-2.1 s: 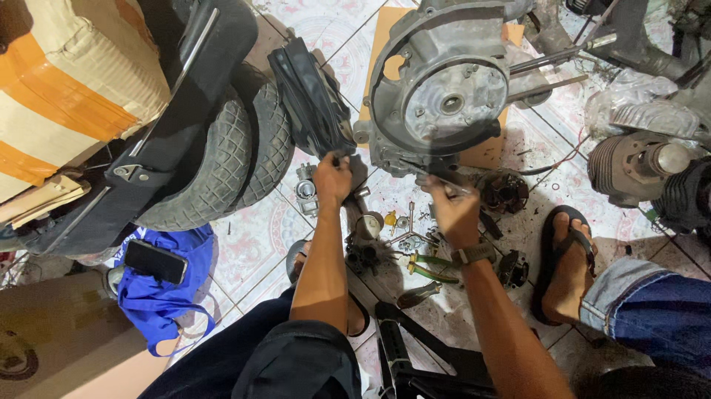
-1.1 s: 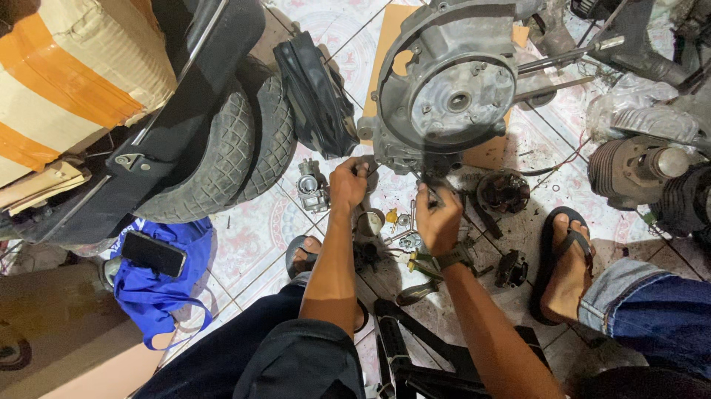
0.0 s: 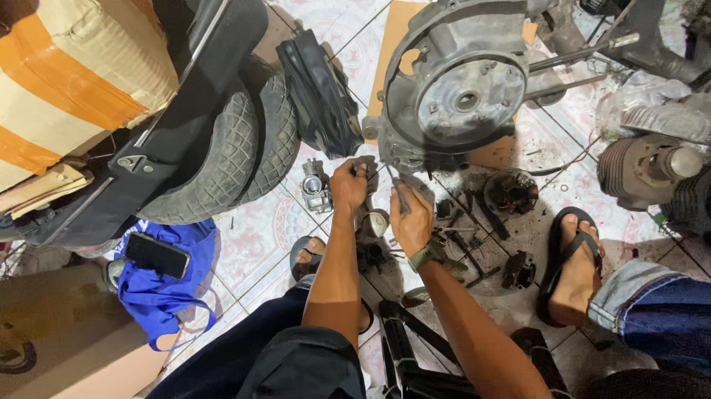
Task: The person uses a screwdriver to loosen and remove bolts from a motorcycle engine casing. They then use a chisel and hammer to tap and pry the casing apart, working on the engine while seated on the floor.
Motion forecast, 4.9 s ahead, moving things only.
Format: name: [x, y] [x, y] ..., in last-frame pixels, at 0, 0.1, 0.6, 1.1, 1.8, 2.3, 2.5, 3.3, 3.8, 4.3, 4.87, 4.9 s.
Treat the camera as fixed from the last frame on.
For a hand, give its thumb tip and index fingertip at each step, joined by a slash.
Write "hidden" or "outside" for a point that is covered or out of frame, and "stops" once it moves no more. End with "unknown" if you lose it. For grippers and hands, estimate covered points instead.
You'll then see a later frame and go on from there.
long thin steel chisel: [398, 191] [396, 192] [394, 194] [385, 177] [384, 176] [386, 171] [384, 166] [385, 170] [386, 180] [398, 205] [397, 209] [397, 213]
left hand: [364, 166]/[364, 164] [363, 165]/[364, 163] [344, 117]/[355, 120] [399, 77]/[389, 49] [392, 77]/[388, 52] [391, 77]/[387, 51] [390, 78]/[388, 52] [390, 78]/[388, 52] [391, 77]/[388, 52] [366, 84]/[372, 77] [390, 176]/[384, 180] [389, 174]/[383, 178]
right hand: [395, 188]/[393, 180] [390, 191]/[391, 183] [388, 180]/[387, 176] [385, 175]/[381, 198] [382, 179]/[381, 186] [383, 176]/[381, 178] [381, 165]/[385, 166] [386, 169]/[380, 187] [384, 185]/[385, 217] [397, 225]/[403, 230] [404, 231]/[405, 230] [407, 232]/[407, 231]

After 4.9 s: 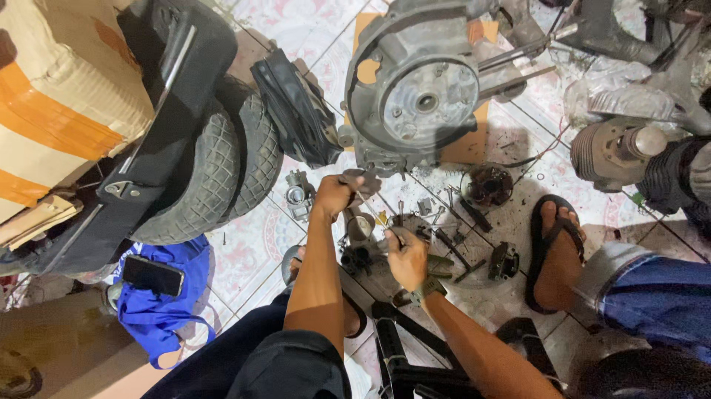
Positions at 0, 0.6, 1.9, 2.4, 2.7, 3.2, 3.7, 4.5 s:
long thin steel chisel: [378, 215] [396, 208] [386, 196] [427, 205] [427, 203] [429, 201] [420, 207] [436, 200]
left hand: [368, 178]/[363, 183] [319, 120]/[330, 115] [346, 101]/[344, 90] stops
right hand: [388, 233]/[388, 232] [402, 230]/[403, 231] [371, 210]/[374, 215] [424, 225]/[425, 227] [430, 213]/[427, 215] [432, 213]/[429, 217] [422, 221]/[422, 222] [440, 214]/[438, 215]

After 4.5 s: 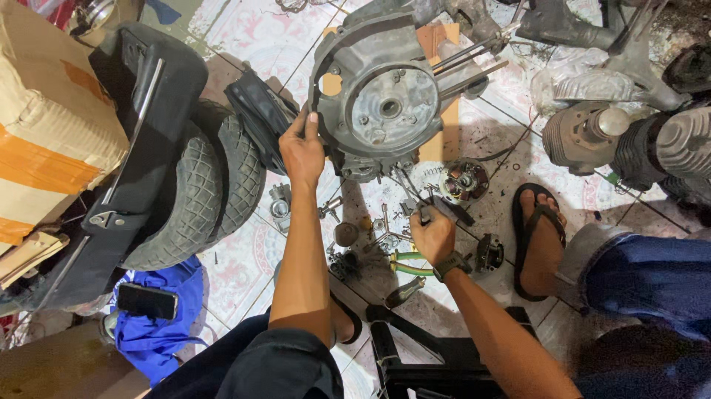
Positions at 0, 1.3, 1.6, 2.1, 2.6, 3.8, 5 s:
long thin steel chisel: [416, 201] [401, 183] [400, 184] [401, 180] [404, 180] [433, 185] [425, 150]
left hand: [316, 116]/[313, 106] [315, 116]/[311, 106] [315, 115]/[312, 106] [317, 118]/[313, 107] [315, 117]/[311, 108] [331, 168]/[337, 167] [290, 87]/[293, 83]
right hand: [420, 214]/[419, 215] [405, 186]/[402, 200] [397, 193]/[405, 205] [402, 182]/[401, 201] [402, 190]/[408, 205] [453, 195]/[446, 185] [410, 148]/[414, 147]

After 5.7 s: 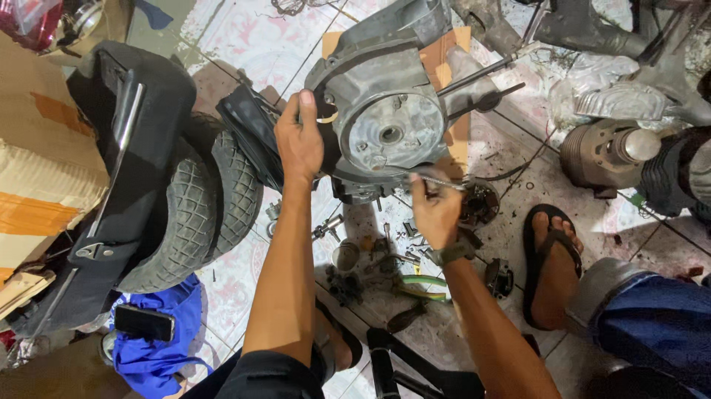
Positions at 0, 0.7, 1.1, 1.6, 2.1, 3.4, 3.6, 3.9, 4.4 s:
long thin steel chisel: [428, 178] [439, 173] [442, 177] [432, 176] [426, 174] [400, 166] [396, 170] [397, 168] [379, 179]
left hand: [304, 96]/[316, 108] [306, 98]/[319, 106] [287, 102]/[320, 104] [280, 106]/[318, 108] [283, 108]/[308, 109] [284, 117]/[306, 117] [284, 118]/[306, 118] [285, 116]/[305, 115] [285, 111]/[306, 113]
right hand: [409, 178]/[410, 174] [407, 173]/[417, 170] [428, 176]/[429, 172] [417, 175]/[414, 177] [414, 176]/[411, 177] [389, 159]/[389, 158] [383, 167]/[384, 165] [383, 164]/[384, 162] [375, 174]/[368, 174]

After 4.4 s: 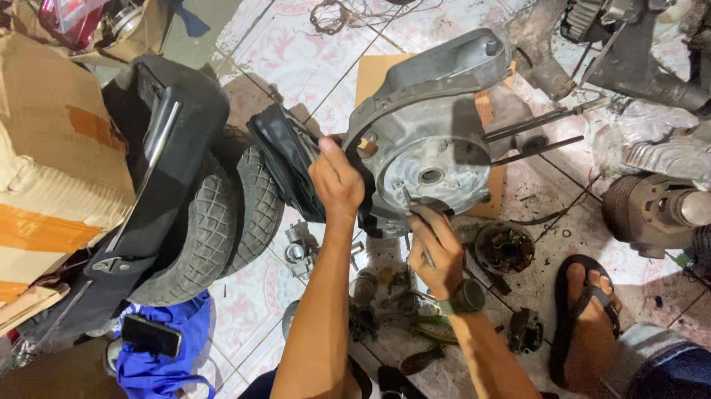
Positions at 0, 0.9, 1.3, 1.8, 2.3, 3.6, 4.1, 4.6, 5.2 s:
long thin steel chisel: [418, 226] [422, 226] [420, 223] [424, 223] [429, 224] [415, 240] [405, 246] [405, 244] [413, 242]
left hand: [324, 144]/[343, 146] [322, 146]/[345, 152] [323, 146]/[344, 151] [321, 146]/[342, 156] [321, 147]/[341, 159] [314, 147]/[321, 140] [307, 150]/[319, 147] [313, 152]/[317, 146] [314, 148]/[332, 147]
right hand: [413, 220]/[406, 220] [414, 218]/[414, 213] [411, 217]/[411, 214] [412, 211]/[408, 211] [415, 210]/[414, 212] [411, 227]/[407, 229] [399, 228]/[398, 234] [399, 224]/[396, 230] [405, 225]/[402, 233]

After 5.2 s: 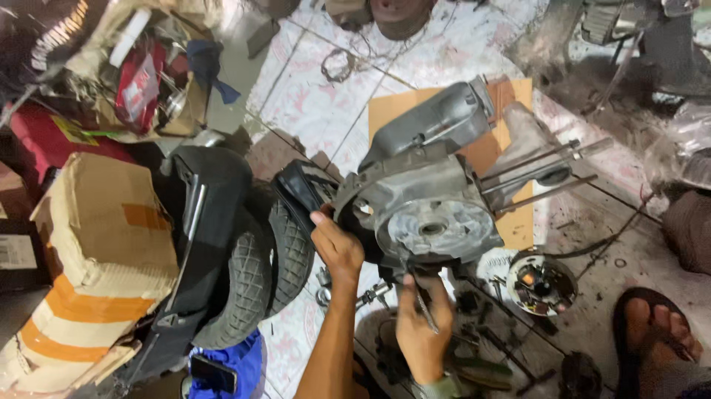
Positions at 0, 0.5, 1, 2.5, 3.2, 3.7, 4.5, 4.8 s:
long thin steel chisel: [420, 297] [423, 301] [421, 295] [420, 288] [434, 278] [436, 284] [424, 283] [431, 284]
right hand: [410, 281]/[410, 287] [414, 282]/[416, 287] [411, 282]/[415, 282] [412, 277]/[413, 273] [417, 260]/[422, 268] [419, 269]/[421, 270] [409, 278]/[413, 270] [416, 273]/[417, 263]

